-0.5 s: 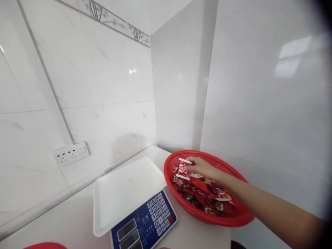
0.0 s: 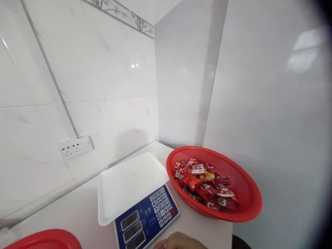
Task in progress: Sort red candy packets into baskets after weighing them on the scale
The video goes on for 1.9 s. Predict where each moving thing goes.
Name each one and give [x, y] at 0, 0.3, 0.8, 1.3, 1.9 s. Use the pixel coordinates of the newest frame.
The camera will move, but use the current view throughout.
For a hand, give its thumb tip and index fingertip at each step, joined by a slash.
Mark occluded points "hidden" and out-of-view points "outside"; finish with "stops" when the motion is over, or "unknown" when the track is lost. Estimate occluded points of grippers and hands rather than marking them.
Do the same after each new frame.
red candy packet with white edges: [177, 206] [168, 247] outside outside outside

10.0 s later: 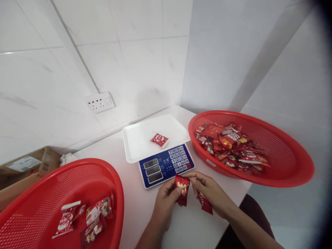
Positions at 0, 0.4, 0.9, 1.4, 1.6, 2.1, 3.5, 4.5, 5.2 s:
red candy packet with gold label: [182, 190] [182, 150] [171, 133] stops
dark red candy packet with white label: [204, 202] [204, 162] [180, 131] [168, 120] [168, 130] [184, 143] [148, 125] stops
dark red candy packet with white label: hidden hidden hidden hidden hidden hidden hidden [231, 158] [150, 137]
left hand: [182, 187]/[183, 178] [177, 184]/[179, 184] [177, 184]/[179, 182] unknown
right hand: [188, 178]/[186, 181] [187, 142]/[190, 152] [177, 123]/[175, 117] [173, 118]/[167, 110] [172, 126]/[165, 117] [210, 152]/[197, 140] [228, 163]/[217, 163] [243, 153]/[232, 146] [235, 158]/[227, 148]

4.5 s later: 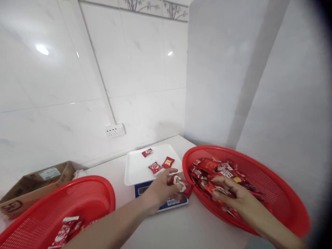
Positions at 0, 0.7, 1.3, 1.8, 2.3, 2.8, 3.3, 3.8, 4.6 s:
dark red candy packet with white label: [181, 185] [145, 163] [136, 159] stops
dark red candy packet with white label: hidden [223, 193] [208, 195] [211, 240] [215, 199] [201, 197] [194, 208] [150, 161] [149, 160]
bright red candy packet with yellow print: hidden [211, 196] [191, 187] [188, 225] [150, 164] [175, 201] [176, 215] hidden hidden
left hand: [185, 185]/[180, 172] [147, 157]/[139, 149] [197, 192]/[194, 183] [201, 232]/outside [151, 160]/[150, 163] [178, 198]/[175, 191] [187, 199]/[184, 207] [149, 154]/[147, 154] [125, 188]/[122, 197]
right hand: [212, 189]/[211, 182] [210, 193]/[209, 183] [193, 192]/[192, 179] [195, 236]/[186, 210] [205, 196]/[204, 185] [192, 200]/[193, 188] [190, 214]/[184, 191] [202, 193]/[199, 182] [204, 195]/[201, 184]

